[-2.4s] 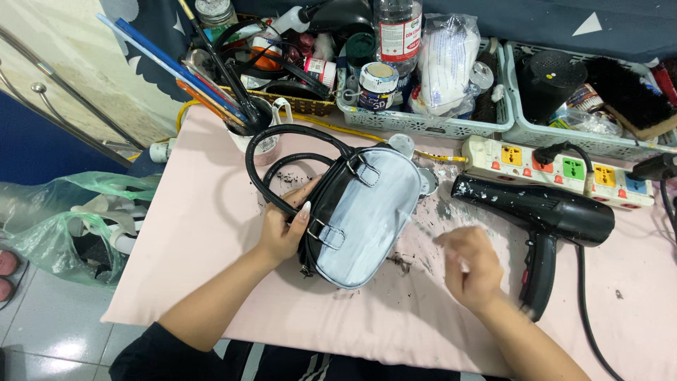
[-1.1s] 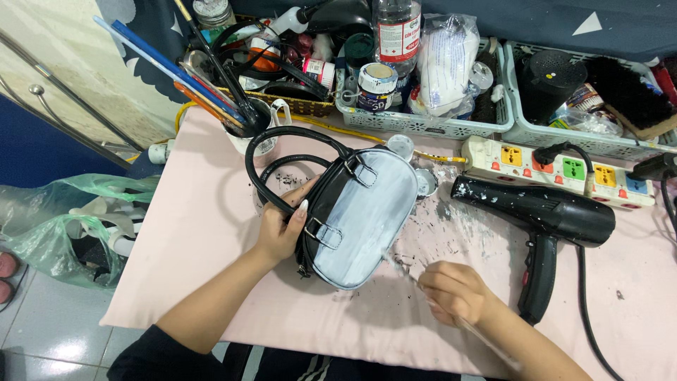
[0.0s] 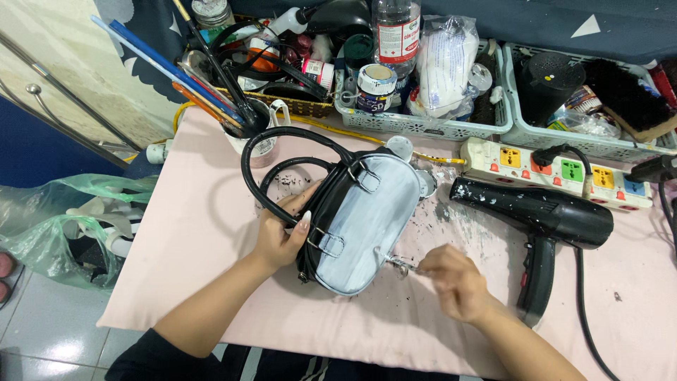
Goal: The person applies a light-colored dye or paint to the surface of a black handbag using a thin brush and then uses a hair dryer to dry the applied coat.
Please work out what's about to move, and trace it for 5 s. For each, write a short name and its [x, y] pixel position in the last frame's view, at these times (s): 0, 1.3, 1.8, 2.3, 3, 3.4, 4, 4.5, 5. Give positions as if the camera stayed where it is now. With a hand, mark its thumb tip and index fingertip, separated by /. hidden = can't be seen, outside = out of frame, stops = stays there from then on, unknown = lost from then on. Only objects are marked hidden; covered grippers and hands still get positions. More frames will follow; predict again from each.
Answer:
thin clear-handled paintbrush: [449, 282] [473, 263] [472, 261] [515, 252] [487, 218] [485, 213] [474, 233] [471, 259] [473, 246]
right hand: [434, 271]/[435, 271] [449, 246]/[446, 243] [446, 248]/[447, 247] [495, 233]/[490, 231] [447, 201]/[450, 199] [458, 194]/[462, 194] [464, 228]/[464, 231] [447, 247]/[448, 248] [453, 241]/[451, 241]

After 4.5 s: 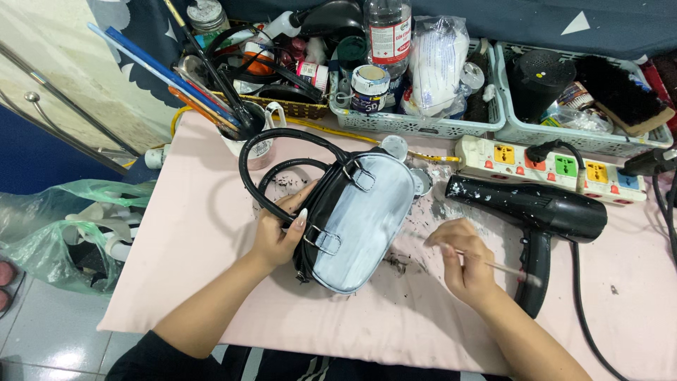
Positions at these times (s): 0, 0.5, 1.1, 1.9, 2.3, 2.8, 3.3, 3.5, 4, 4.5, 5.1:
thin clear-handled paintbrush: [465, 255] [468, 243] [440, 289] [469, 263] [458, 271] [480, 211] [499, 210] [516, 219] [471, 259] [472, 259] [481, 234]
right hand: [442, 244]/[443, 245] [448, 238]/[446, 238] [422, 261]/[425, 268] [444, 251]/[444, 253] [436, 259]/[440, 260] [440, 198]/[445, 194] [467, 192]/[470, 194] [497, 211]/[495, 213] [444, 244]/[445, 246] [445, 243]/[447, 246] [461, 223]/[464, 226]

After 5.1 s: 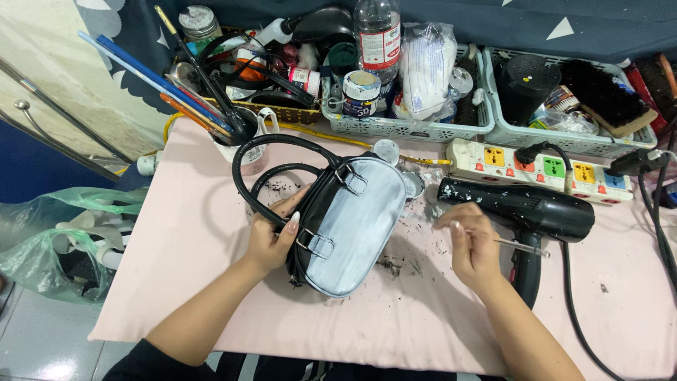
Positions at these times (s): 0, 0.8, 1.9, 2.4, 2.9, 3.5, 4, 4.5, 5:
thin clear-handled paintbrush: [472, 234] [450, 260] [474, 253] [462, 240] [452, 259] [451, 255] [480, 255] [497, 229] [388, 265]
right hand: [452, 223]/[455, 226] [424, 243]/[429, 240] [453, 234]/[455, 235] [454, 233]/[453, 241] [434, 241]/[437, 242] [435, 245]/[437, 246] [455, 234]/[456, 235] [483, 213]/[487, 212] [430, 231]/[432, 224]

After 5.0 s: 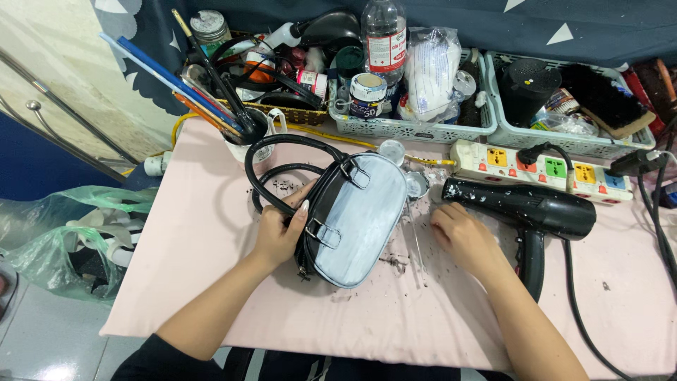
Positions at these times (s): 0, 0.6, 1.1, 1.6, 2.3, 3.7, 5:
black hair dryer: [531, 210] [527, 216] [540, 202] [519, 246] [555, 261] [548, 293] [556, 287]
right hand: [434, 228]/[436, 221] [509, 257]/[549, 255] [527, 267]/[546, 248] [522, 295]/[537, 278] [540, 302]/[563, 287] [533, 312]/[572, 285] [535, 319]/[567, 295]

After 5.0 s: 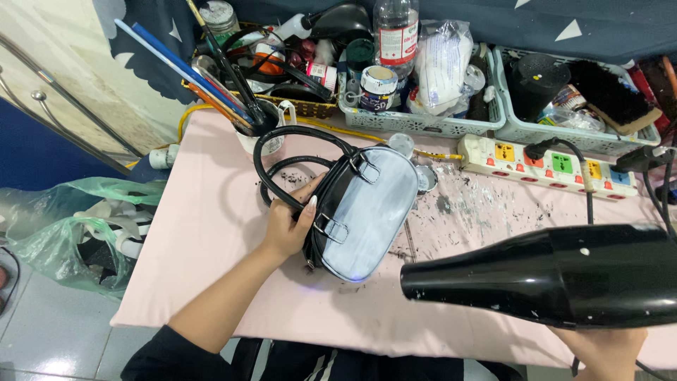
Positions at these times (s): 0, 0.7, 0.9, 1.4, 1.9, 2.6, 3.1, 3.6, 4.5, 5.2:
black hair dryer: [566, 278] [552, 284] [544, 280] [560, 285] [579, 263] [570, 260] [569, 248] [563, 245] [563, 243] [570, 242]
right hand: [543, 311]/[575, 287] [529, 309]/[576, 275] [521, 303]/[578, 265] [536, 309]/[595, 268] [554, 279]/[610, 261] [546, 278]/[619, 258] [541, 267]/[604, 242] [538, 266]/[587, 245] [535, 261]/[578, 247] [548, 269]/[579, 258]

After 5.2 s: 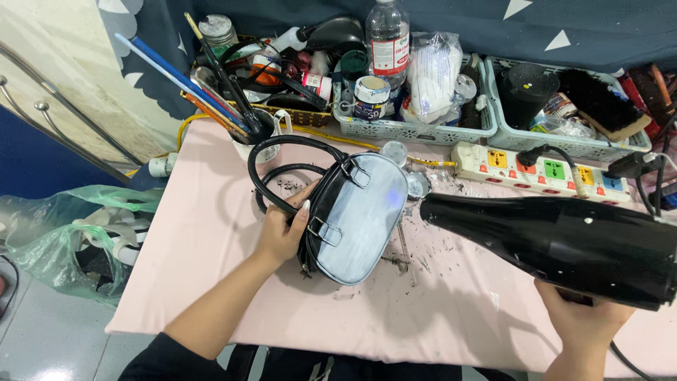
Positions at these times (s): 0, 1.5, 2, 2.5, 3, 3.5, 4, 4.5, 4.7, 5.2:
black handbag with pale blue panel: [349, 218] [354, 223] [352, 231] [343, 223] [344, 219] [351, 222] [317, 202] [340, 216] [336, 220] [337, 214]
thin clear-handled paintbrush: [404, 248] [404, 248] [404, 248] [404, 248] [409, 259] [413, 269] [406, 241] [466, 228] [502, 202] [480, 199]
black hair dryer: [563, 246] [528, 208] stops
left hand: [307, 207]/[315, 183] [306, 215]/[315, 185] [299, 223]/[320, 185] [299, 199]/[312, 178] [318, 205]/[319, 172] [333, 199]/[334, 189] [277, 180]/[282, 164] [319, 187]/[321, 174] [337, 191]/[340, 175] [334, 179]/[340, 179]
right hand: [542, 273]/[572, 261] [524, 238]/[564, 218] [329, 160]/[326, 109] [427, 257]/[414, 237] [428, 241]/[433, 225] [404, 259]/[413, 242] [406, 258]/[416, 240] [466, 232]/[454, 211] [489, 191]/[482, 187] [458, 194]/[458, 198]

